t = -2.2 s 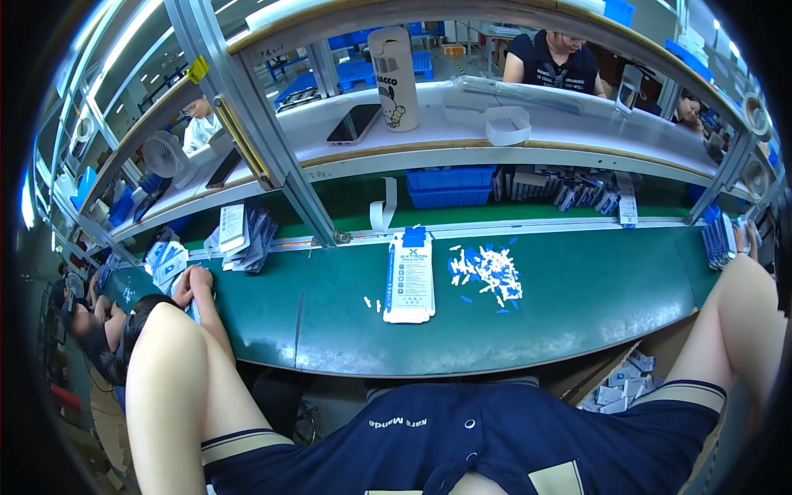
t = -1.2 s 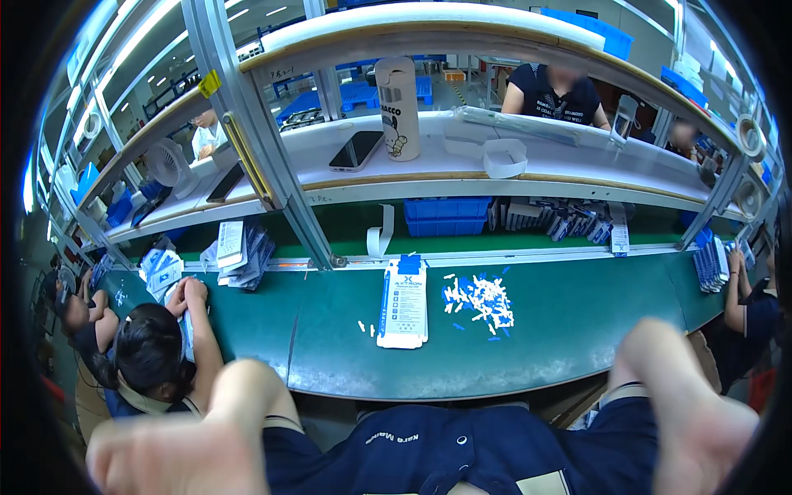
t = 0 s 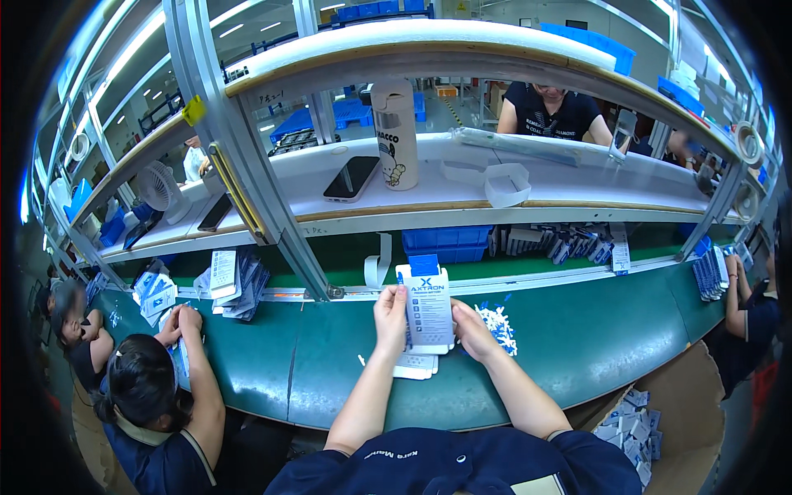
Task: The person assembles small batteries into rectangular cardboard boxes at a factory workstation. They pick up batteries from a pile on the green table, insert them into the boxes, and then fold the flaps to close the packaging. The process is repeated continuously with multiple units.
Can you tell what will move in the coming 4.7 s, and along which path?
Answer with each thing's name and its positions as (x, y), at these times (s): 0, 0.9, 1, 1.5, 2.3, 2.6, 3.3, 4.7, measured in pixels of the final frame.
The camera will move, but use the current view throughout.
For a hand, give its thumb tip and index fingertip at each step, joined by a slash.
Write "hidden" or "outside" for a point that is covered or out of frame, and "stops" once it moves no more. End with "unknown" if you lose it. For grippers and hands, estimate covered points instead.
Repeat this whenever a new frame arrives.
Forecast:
white and blue cardboard box: (428, 307) (459, 315) (462, 313) (471, 306) stops
left hand: (402, 287)/(409, 294) (434, 312)/(440, 299) (434, 315)/(439, 299) (437, 313)/(439, 300) (443, 318)/(444, 305) stops
right hand: (451, 309)/(440, 298) (476, 332)/(470, 291) (478, 330)/(471, 291) (484, 321)/(473, 285) (491, 316)/(477, 280) (490, 317)/(473, 283) stops

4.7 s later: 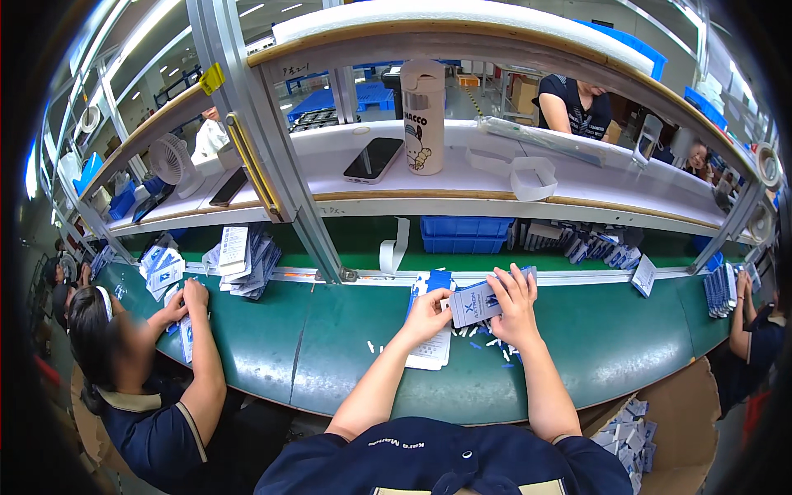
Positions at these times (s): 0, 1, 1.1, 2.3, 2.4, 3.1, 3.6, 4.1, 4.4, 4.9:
white and blue cardboard box: (488, 299) (498, 291) (498, 291) (473, 302) (471, 303) (488, 294) (471, 322) (466, 323) (467, 329) (468, 338)
left hand: (456, 307)/(458, 299) (460, 306)/(453, 312) (461, 307)/(454, 311) (459, 304)/(456, 315) (455, 301)/(452, 313) (469, 318)/(464, 335) (458, 301)/(467, 315) (456, 302)/(454, 319) (465, 308)/(453, 326) (465, 312)/(458, 284)
right hand: (503, 313)/(490, 279) (504, 309)/(504, 269) (505, 308)/(506, 267) (485, 302)/(470, 306) (480, 306)/(467, 314) (503, 289)/(492, 300) (485, 298)/(475, 307) (484, 301)/(497, 281) (484, 303)/(492, 282) (480, 310)/(481, 290)

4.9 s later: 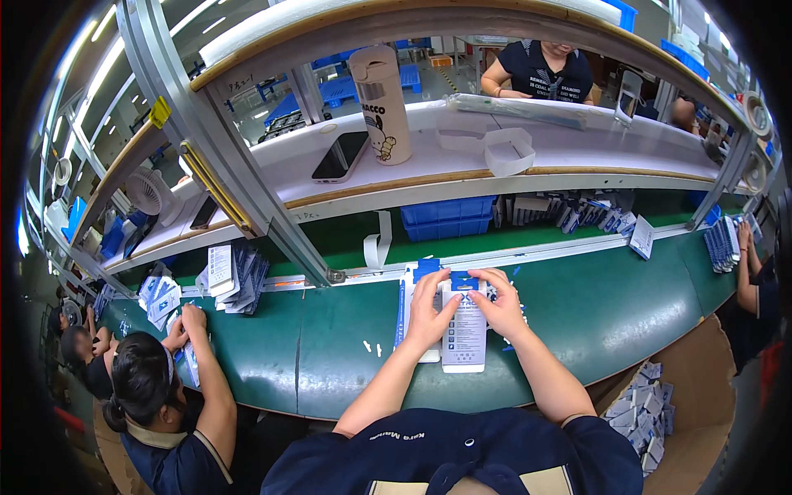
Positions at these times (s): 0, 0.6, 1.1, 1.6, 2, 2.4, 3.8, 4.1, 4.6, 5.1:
white and blue cardboard box: (464, 325) (464, 331) (463, 334) (460, 336) (454, 346) (454, 348) (454, 359) (454, 360) (463, 349) (456, 346)
left hand: (458, 298)/(447, 271) (458, 302)/(456, 280) (455, 300)/(455, 283) (455, 299)/(451, 291) (458, 305)/(454, 305) (461, 308)/(458, 310) (468, 318)/(462, 329) (471, 325)/(466, 332) (462, 310)/(460, 313) (460, 307)/(458, 305)
right hand: (473, 294)/(471, 274) (468, 298)/(466, 279) (468, 299)/(463, 283) (468, 300)/(466, 294) (465, 308)/(470, 312) (465, 309)/(474, 318) (467, 327)/(466, 334) (470, 332)/(466, 336) (469, 312)/(467, 312) (465, 309)/(467, 312)

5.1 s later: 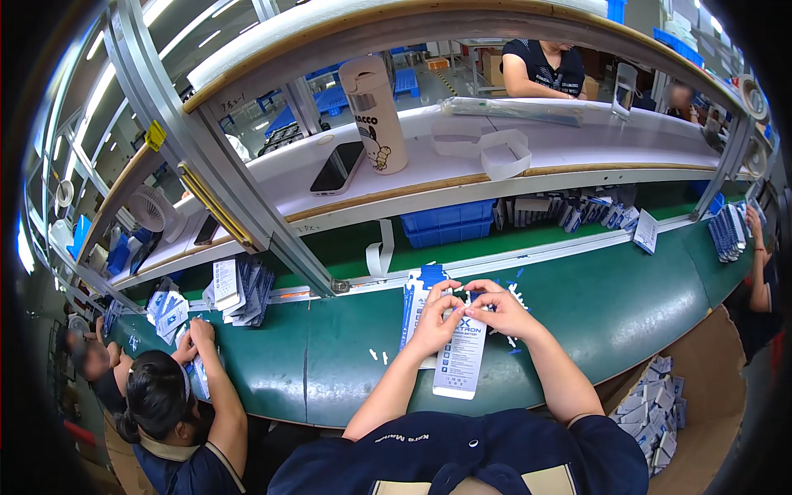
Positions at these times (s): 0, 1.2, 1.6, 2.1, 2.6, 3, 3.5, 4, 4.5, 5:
white and blue cardboard box: (462, 351) (457, 350) (457, 349) (460, 331) (457, 320) (465, 334) (462, 334) (472, 337) stops
left hand: (464, 312)/(462, 310) (461, 305)/(458, 309) (459, 304)/(457, 309) (461, 298)/(447, 279) (443, 291)/(433, 282) (450, 297)/(447, 301) (447, 290)/(445, 287) (461, 290)/(460, 297) (460, 288)/(455, 296) (456, 294)/(458, 293)
right hand: (469, 314)/(471, 316) (473, 311)/(473, 316) (471, 310)/(473, 316) (478, 297)/(475, 301) (470, 296)/(474, 273) (476, 293)/(478, 293) (480, 288)/(476, 286) (495, 285)/(487, 285) stops

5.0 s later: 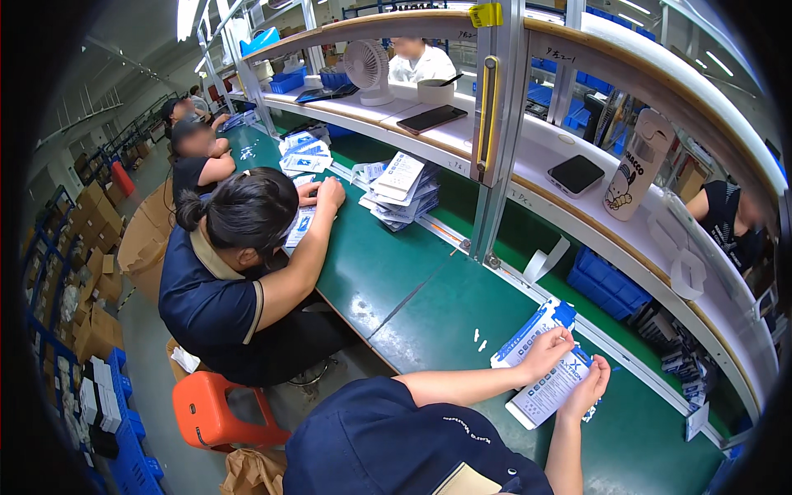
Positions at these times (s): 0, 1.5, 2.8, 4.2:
white and blue cardboard box: (552, 385) (571, 352) (632, 403) (632, 403)
white and blue cardboard box: (533, 335) (533, 335) (537, 342) (594, 368)
left hand: (570, 344)/(571, 345) (563, 316)/(559, 315) (552, 319)/(541, 286) (574, 339)/(580, 343)
right hand: (598, 365)/(595, 358) (566, 368)/(595, 346) (562, 369)/(573, 360) (583, 379)/(604, 344)

